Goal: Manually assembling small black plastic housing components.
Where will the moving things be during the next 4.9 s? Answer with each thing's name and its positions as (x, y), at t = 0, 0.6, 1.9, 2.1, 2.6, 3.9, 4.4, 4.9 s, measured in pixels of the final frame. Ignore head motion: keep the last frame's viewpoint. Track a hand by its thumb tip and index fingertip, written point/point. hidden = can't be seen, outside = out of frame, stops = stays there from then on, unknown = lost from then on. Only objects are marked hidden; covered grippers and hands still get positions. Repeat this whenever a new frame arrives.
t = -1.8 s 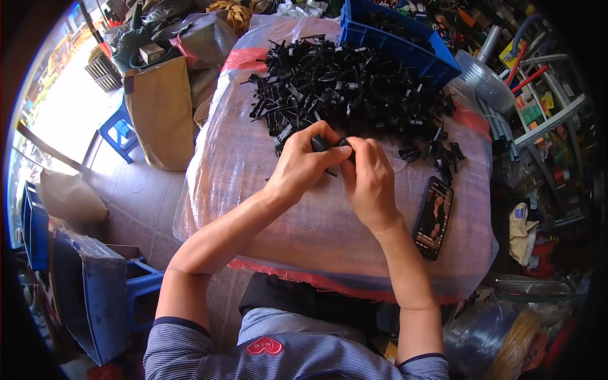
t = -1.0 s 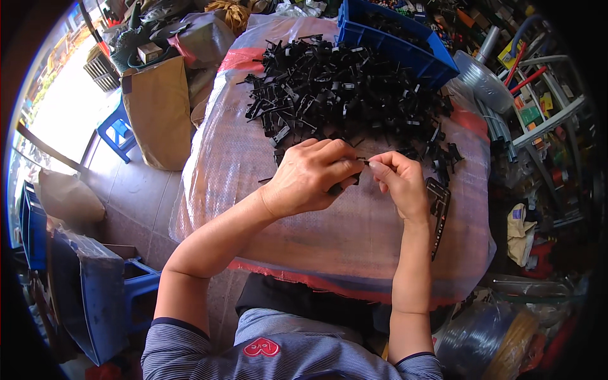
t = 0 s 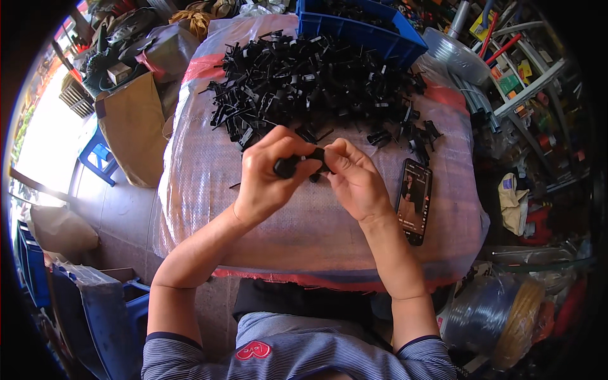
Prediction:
handful of black plastic housings: (285, 167) (286, 157) (281, 164) (283, 154) (286, 166) (245, 125) outside hidden
black plastic housing: hidden hidden (319, 148) (328, 160) (315, 157) hidden hidden hidden
left hand: (314, 165)/(309, 150) (316, 156)/(311, 154) (302, 146)/(305, 147) (312, 160)/(307, 154) (312, 164)/(309, 153) (250, 98)/(250, 102) outside (232, 35)/(231, 29)
right hand: (339, 151)/(326, 151) (315, 167)/(320, 143) (343, 144)/(339, 125) (343, 142)/(339, 128) (328, 152)/(320, 153) (309, 146)/(305, 124) (304, 193)/(299, 169) (322, 162)/(320, 153)

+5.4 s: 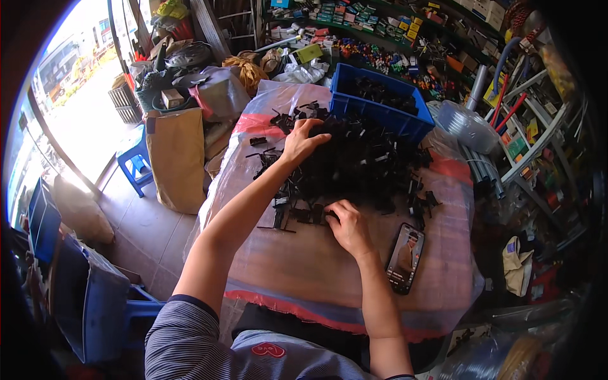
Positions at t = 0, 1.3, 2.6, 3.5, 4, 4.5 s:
black plastic housing: hidden (339, 204) (332, 215) (325, 210) (292, 183) (292, 194)
left hand: (326, 134)/(317, 120) (292, 238)/(302, 200) (328, 220)/(332, 208) (326, 215)/(323, 209) (298, 189)/(297, 179) (315, 195)/(318, 197)
right hand: (330, 216)/(329, 209) (345, 206)/(349, 201) (345, 213)/(344, 208) (329, 217)/(331, 201) (322, 235)/(325, 223) (321, 238)/(321, 220)

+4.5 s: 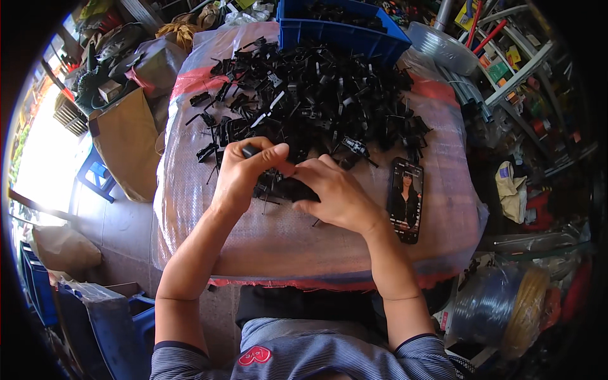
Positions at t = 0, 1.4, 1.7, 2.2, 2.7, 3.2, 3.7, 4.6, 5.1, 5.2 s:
black plastic housing: (250, 151) (266, 157) (270, 166) (276, 170) (241, 148) (268, 159) (271, 166) (265, 160) (275, 179) (280, 179)
black plastic housing: (300, 190) (306, 158) (298, 159) (301, 160) hidden hidden hidden hidden hidden hidden
black plastic housing: hidden hidden hidden hidden (284, 169) (303, 165) (307, 168) (311, 162) (304, 164) (308, 166)
left hand: (280, 144)/(286, 146) (294, 157)/(297, 149) (300, 169)/(296, 156) (302, 169)/(297, 152) (274, 143)/(274, 148) (299, 154)/(296, 160) (295, 160)/(288, 161) (294, 158)/(293, 156) (302, 174)/(298, 158) (302, 172)/(298, 158)
right hand: (302, 196)/(296, 174) (320, 147)/(324, 129) (310, 160)/(309, 154) (315, 148)/(309, 148) (293, 183)/(292, 148) (305, 175)/(301, 144) (307, 181)/(311, 160) (326, 148)/(334, 124) (316, 159)/(310, 162) (317, 158)/(311, 160)

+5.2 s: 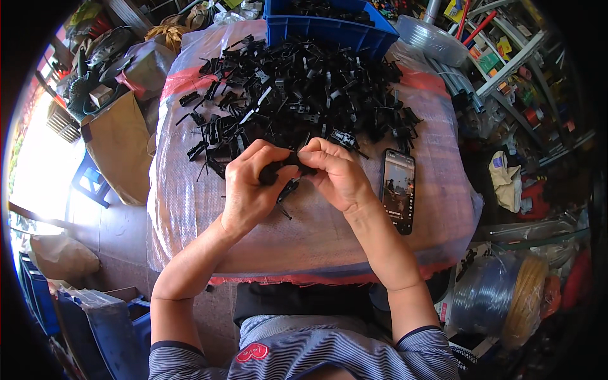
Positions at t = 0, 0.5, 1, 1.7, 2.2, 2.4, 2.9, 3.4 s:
black plastic housing: (268, 175) (268, 159) (267, 161) (224, 141) (249, 152) (256, 155) (273, 175) (251, 156)
black plastic housing: hidden hidden hidden (288, 156) (292, 150) (296, 151) (299, 161) (293, 160)
left hand: (290, 166)/(285, 153) (294, 160)/(289, 158) (290, 159)/(284, 154) (248, 140)/(254, 118) (285, 152)/(281, 147) (289, 155)/(285, 151) (296, 169)/(289, 154) (281, 156)/(282, 156)
right hand: (304, 151)/(299, 154) (300, 164)/(295, 142) (286, 163)/(293, 148) (298, 167)/(294, 149) (324, 130)/(310, 133) (322, 135)/(322, 122) (309, 153)/(306, 154) (293, 173)/(290, 144)

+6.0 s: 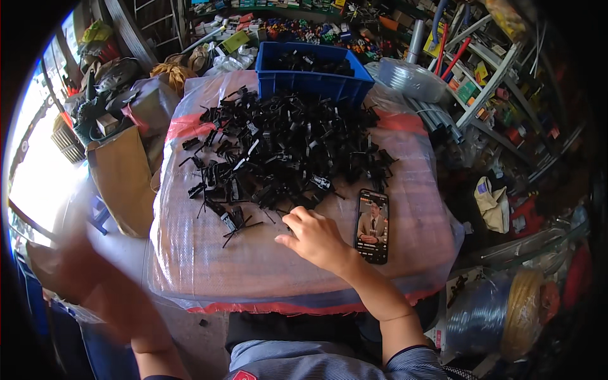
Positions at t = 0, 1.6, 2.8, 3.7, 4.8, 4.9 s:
black plastic housing: hidden (279, 198) (270, 202) (231, 190) (245, 207) (245, 207)
left hand: (98, 223)/(86, 198) (272, 208)/(267, 202) (258, 189)/(263, 195) (234, 184)/(228, 179) (272, 207)/(269, 205) (272, 208)/(269, 204)
right hand: (280, 240)/(288, 223) (296, 192)/(299, 174) (277, 226)/(275, 189) (283, 206)/(279, 188) (293, 193)/(295, 181) (291, 195)/(291, 186)

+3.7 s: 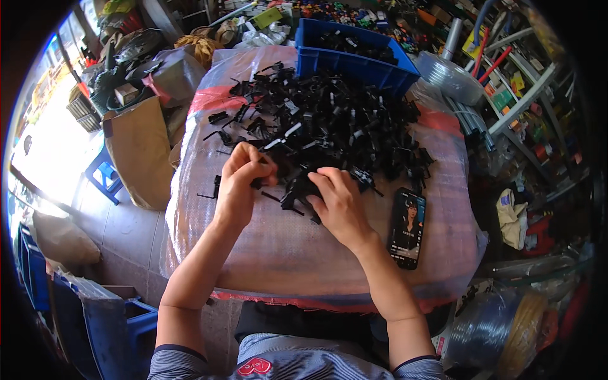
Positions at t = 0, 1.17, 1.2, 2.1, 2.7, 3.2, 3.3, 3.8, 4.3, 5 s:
black plastic housing: (260, 176) (275, 196) (274, 196) (284, 201) (290, 205) (261, 184) (255, 179) (278, 195) (277, 195) (282, 204)
black plastic housing: (306, 186) (314, 190) (314, 190) (302, 190) (318, 204) hidden hidden hidden hidden hidden
black plastic housing: hidden hidden hidden hidden hidden (317, 211) (315, 214) (317, 197) (321, 199) (315, 197)
left hand: (265, 169)/(258, 163) (305, 198)/(301, 195) (305, 199)/(302, 194) (292, 181)/(296, 183) (313, 203)/(309, 199) (269, 164)/(268, 167) (260, 160)/(261, 156) (308, 198)/(307, 189) stops
right hand: (314, 196)/(312, 177) (331, 184)/(333, 172) (328, 187)/(329, 177) (304, 212)/(309, 176) (306, 208)/(315, 189) (329, 208)/(320, 187) (327, 216)/(314, 204) (320, 202)/(324, 179) (335, 189)/(335, 177) (322, 203)/(316, 194)

